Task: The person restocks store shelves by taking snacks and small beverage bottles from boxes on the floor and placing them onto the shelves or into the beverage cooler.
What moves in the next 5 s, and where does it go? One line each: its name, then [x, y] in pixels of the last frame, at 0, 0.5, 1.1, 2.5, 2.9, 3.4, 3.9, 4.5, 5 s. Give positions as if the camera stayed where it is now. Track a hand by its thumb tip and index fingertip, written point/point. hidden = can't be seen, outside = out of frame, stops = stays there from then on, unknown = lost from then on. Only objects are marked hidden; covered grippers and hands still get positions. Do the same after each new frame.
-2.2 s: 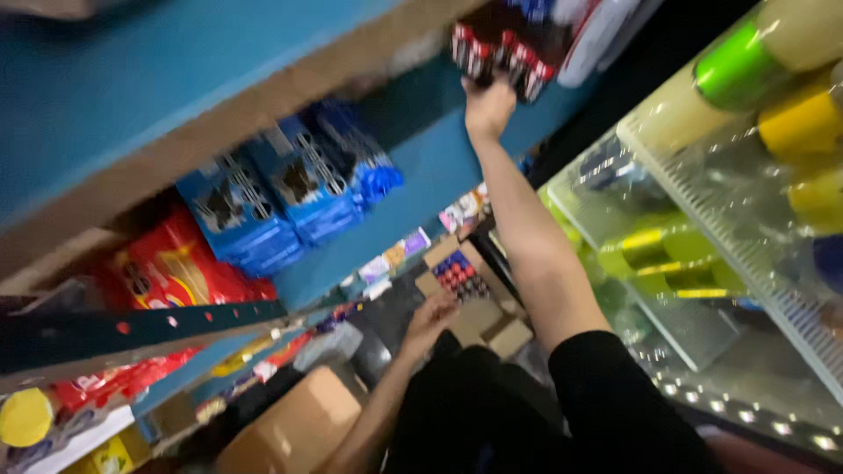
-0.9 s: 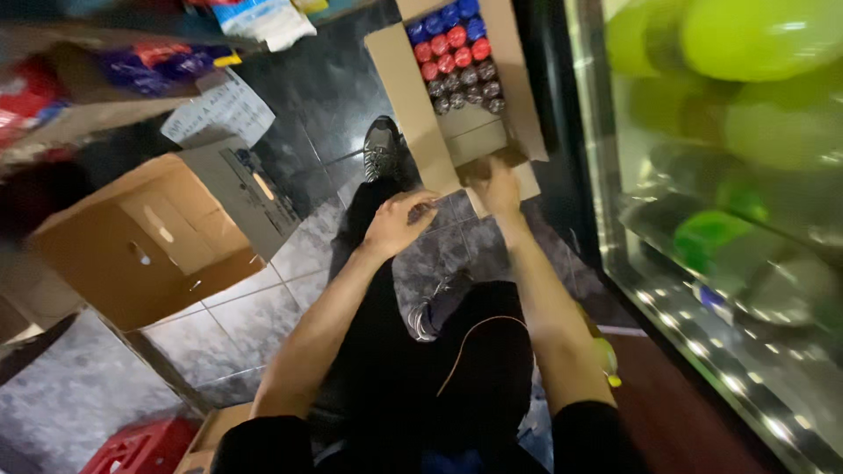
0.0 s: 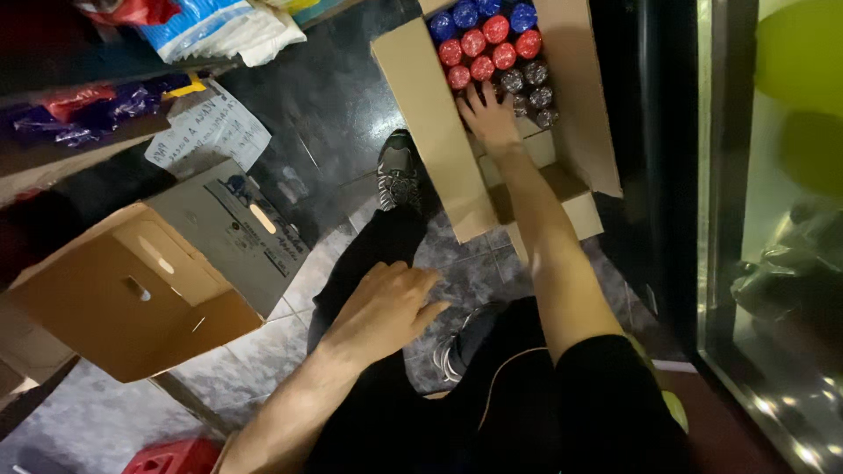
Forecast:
left hand: [445, 306]/[433, 287] [442, 301]/[430, 278] [433, 291]/[420, 279] unknown
right hand: [480, 123]/[459, 96] [465, 116]/[459, 90] [481, 141]/[469, 115] unknown

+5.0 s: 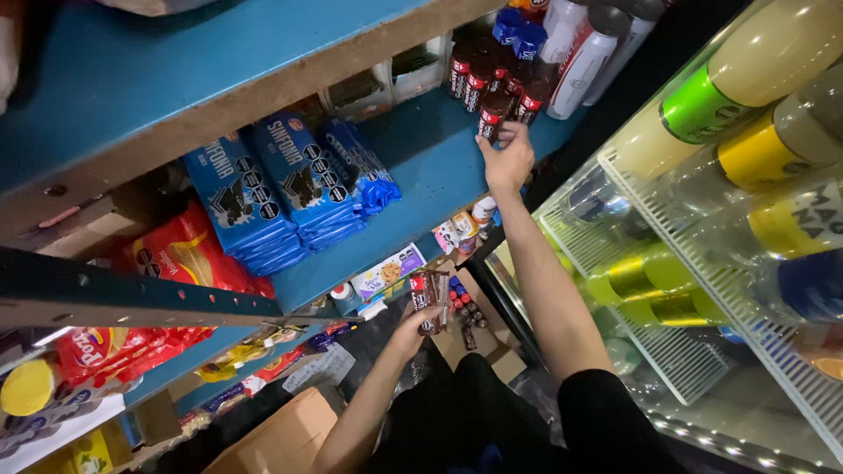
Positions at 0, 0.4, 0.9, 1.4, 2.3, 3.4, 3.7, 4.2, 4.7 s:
brown and red cookie pack: [440, 298] [444, 302] [451, 303] [464, 300] [518, 139] [515, 118] [509, 122] stops
brown and red cookie pack: [423, 303] [427, 307] [430, 309] [464, 287] [444, 298] [446, 306] [449, 302] [469, 282] [490, 212]
left hand: [448, 311]/[441, 297] [450, 318]/[441, 302] [445, 318]/[455, 308] [475, 323]/[461, 281] [458, 309]/[443, 280] [462, 325]/[450, 289] [446, 296]/[448, 287] [475, 293]/[462, 263] [506, 235]/[481, 199]
right hand: [479, 137]/[505, 124] [485, 120]/[505, 115] [489, 153]/[499, 145] [461, 312]/[474, 294] [503, 148]/[532, 133] [500, 137]/[520, 130] [506, 169]/[522, 159] [483, 308]/[483, 292] [492, 306]/[496, 292]

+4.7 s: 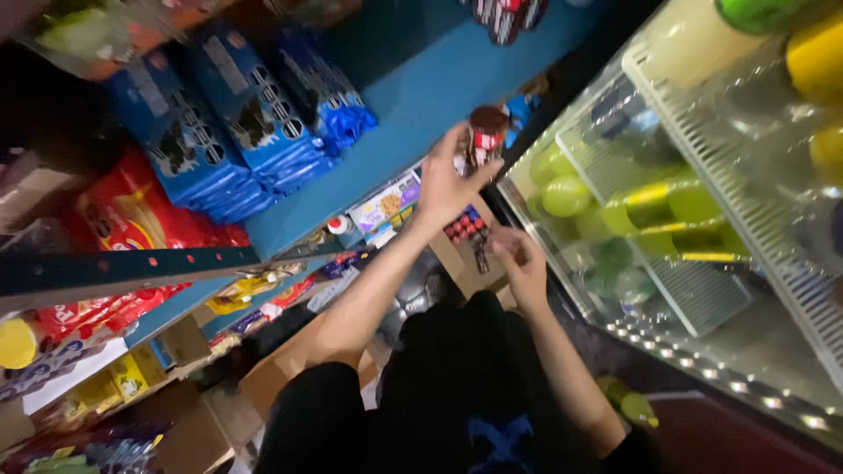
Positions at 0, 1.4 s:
brown and red cookie pack: [483, 140] outside
left hand: [502, 167]/[474, 123] outside
right hand: [489, 245]/[494, 229] [479, 278]/[479, 267]

